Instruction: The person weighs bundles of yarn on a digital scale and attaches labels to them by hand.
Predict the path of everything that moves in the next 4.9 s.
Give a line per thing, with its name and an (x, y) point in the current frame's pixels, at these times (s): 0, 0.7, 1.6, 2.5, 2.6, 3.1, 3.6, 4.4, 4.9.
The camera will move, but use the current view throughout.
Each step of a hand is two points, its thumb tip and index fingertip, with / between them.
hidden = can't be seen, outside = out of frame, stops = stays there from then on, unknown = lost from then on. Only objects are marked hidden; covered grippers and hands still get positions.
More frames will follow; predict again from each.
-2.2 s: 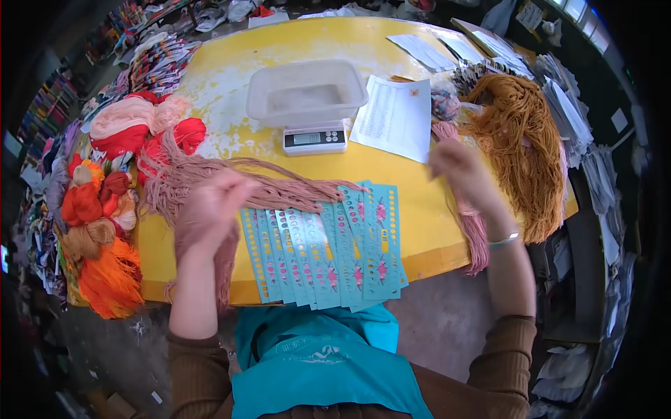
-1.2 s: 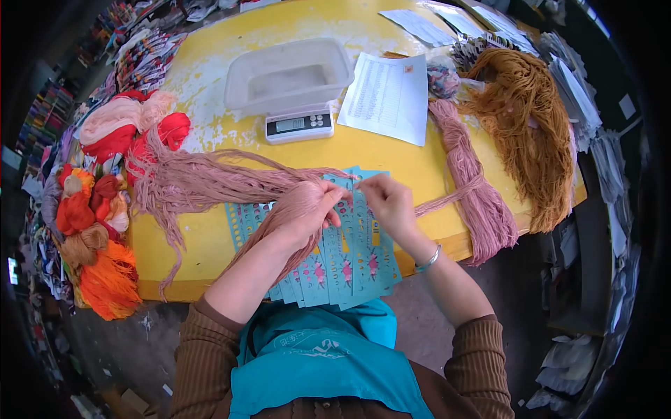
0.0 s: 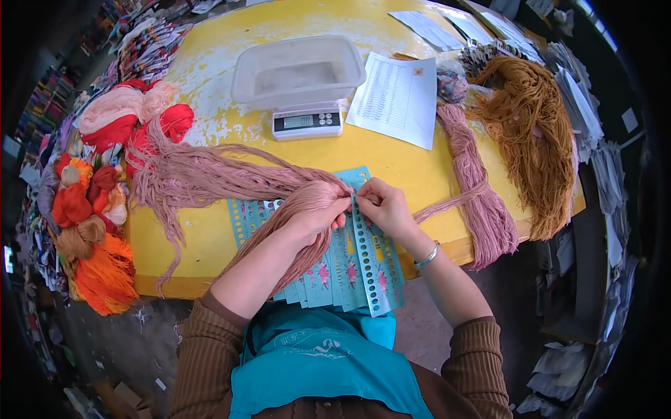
dusty pink yarn hank: (297, 216) (285, 227) (292, 235) (216, 254) (226, 246) (246, 237) (207, 254) (120, 283) (103, 356)
teal punched thread card: (373, 255) (376, 254) (376, 256) (364, 263) (364, 261) (364, 261) (361, 266) (339, 250) (339, 250)
thin dusty pink yarn strand: (440, 206) (435, 200) (417, 178) (286, 218) (291, 217) (315, 211) (270, 213) hidden hidden
left hand: (351, 200)/(354, 198) (329, 201)/(328, 205) (326, 188)/(321, 196) (251, 222)/(249, 212) (267, 222)/(264, 210) (285, 218)/(285, 220) (216, 211)/(217, 207) (71, 248)/(68, 225) (93, 346)/(61, 326)
right hand: (360, 200)/(365, 199) (354, 204)/(360, 200) (346, 192)/(355, 193) (340, 219)/(340, 208) (336, 217)/(338, 210) (350, 203)/(351, 201) (334, 215)/(337, 198) (323, 183)/(331, 166) (152, 355)/(140, 347)

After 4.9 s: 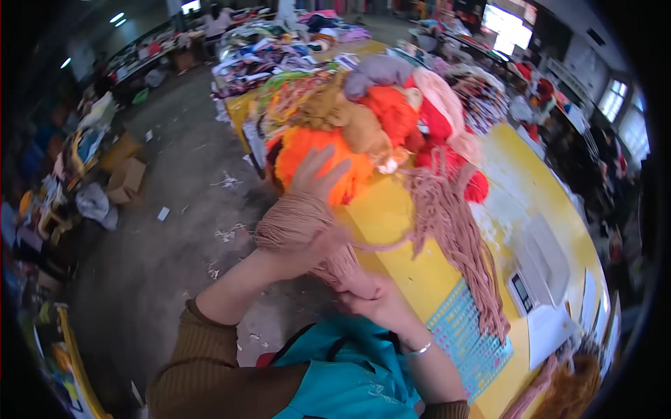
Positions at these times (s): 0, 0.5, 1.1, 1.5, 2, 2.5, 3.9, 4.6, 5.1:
dusty pink yarn hank: (309, 233) (318, 308) (302, 264) (338, 283) (341, 244) (220, 225) (31, 173) (42, 185) (45, 194)
left hand: (356, 235)/(344, 163) (332, 344)/(343, 341) (309, 234)/(315, 215) (321, 325)/(366, 293) (337, 279)/(334, 274) (184, 200)/(189, 198) (45, 283)/(46, 283) (53, 260)/(55, 261) (68, 217)/(72, 218)
right hand: (350, 297)/(345, 278) (340, 300)/(333, 287) (341, 287)/(343, 282) (357, 272)/(352, 256) (346, 250)/(361, 221) (280, 245)/(278, 254) (34, 173)/(35, 176) (42, 176)/(43, 176) (55, 210)/(54, 209)

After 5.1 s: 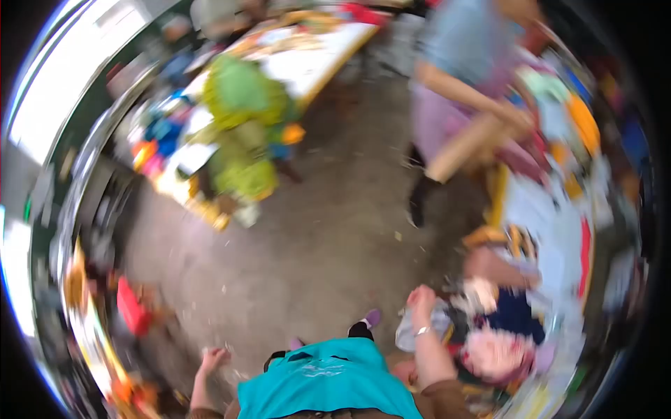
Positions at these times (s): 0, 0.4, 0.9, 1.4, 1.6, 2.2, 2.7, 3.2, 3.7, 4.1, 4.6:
small mustard yarn bundle: hidden hidden hidden hidden (116, 407) (127, 415) (105, 378) (108, 359) (97, 342) (89, 331) (93, 336)
left hand: (224, 351)/(227, 352) (211, 408)/(213, 410) (154, 357)/(156, 356) (123, 394)/(124, 393) (118, 402)/(119, 402) (128, 416)/(132, 418) (105, 380)/(105, 377) (109, 361)/(111, 361) (99, 341)/(99, 342) (93, 332)/(92, 334) (97, 335)/(95, 338)
right hand: (422, 286)/(421, 290) (303, 321)/(303, 321) (244, 298)/(247, 300) (119, 289)/(119, 290) (115, 307)/(116, 307) (103, 313)/(104, 312) (95, 315)/(96, 325) (96, 316)/(97, 327) (92, 320)/(92, 323) (92, 330)/(93, 332) (94, 333)/(96, 335)

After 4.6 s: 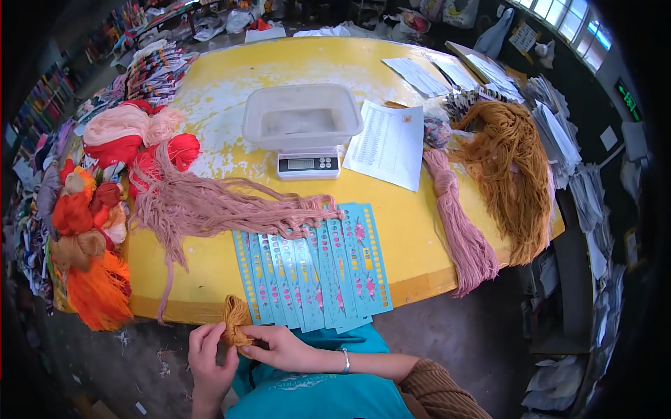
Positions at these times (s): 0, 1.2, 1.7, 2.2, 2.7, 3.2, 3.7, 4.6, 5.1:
small mustard yarn bundle: (237, 323) (212, 333) (211, 331) (194, 332) (176, 338) (167, 370) (179, 386) (175, 376) (175, 359)
left hand: (231, 349)/(222, 328) (215, 344)/(213, 336) (212, 335)/(209, 324) (198, 336)/(198, 326) (192, 348)/(196, 341) (140, 374)/(148, 376) (173, 390)/(169, 385) (173, 410)/(202, 403) (184, 362)/(175, 328)
right hand: (246, 348)/(239, 335) (235, 353)/(221, 343) (232, 332)/(221, 321) (222, 326)/(206, 320) (201, 354)/(185, 318) (210, 362)/(183, 345) (190, 396)/(148, 358) (184, 331)/(175, 319) (198, 370)/(193, 367)

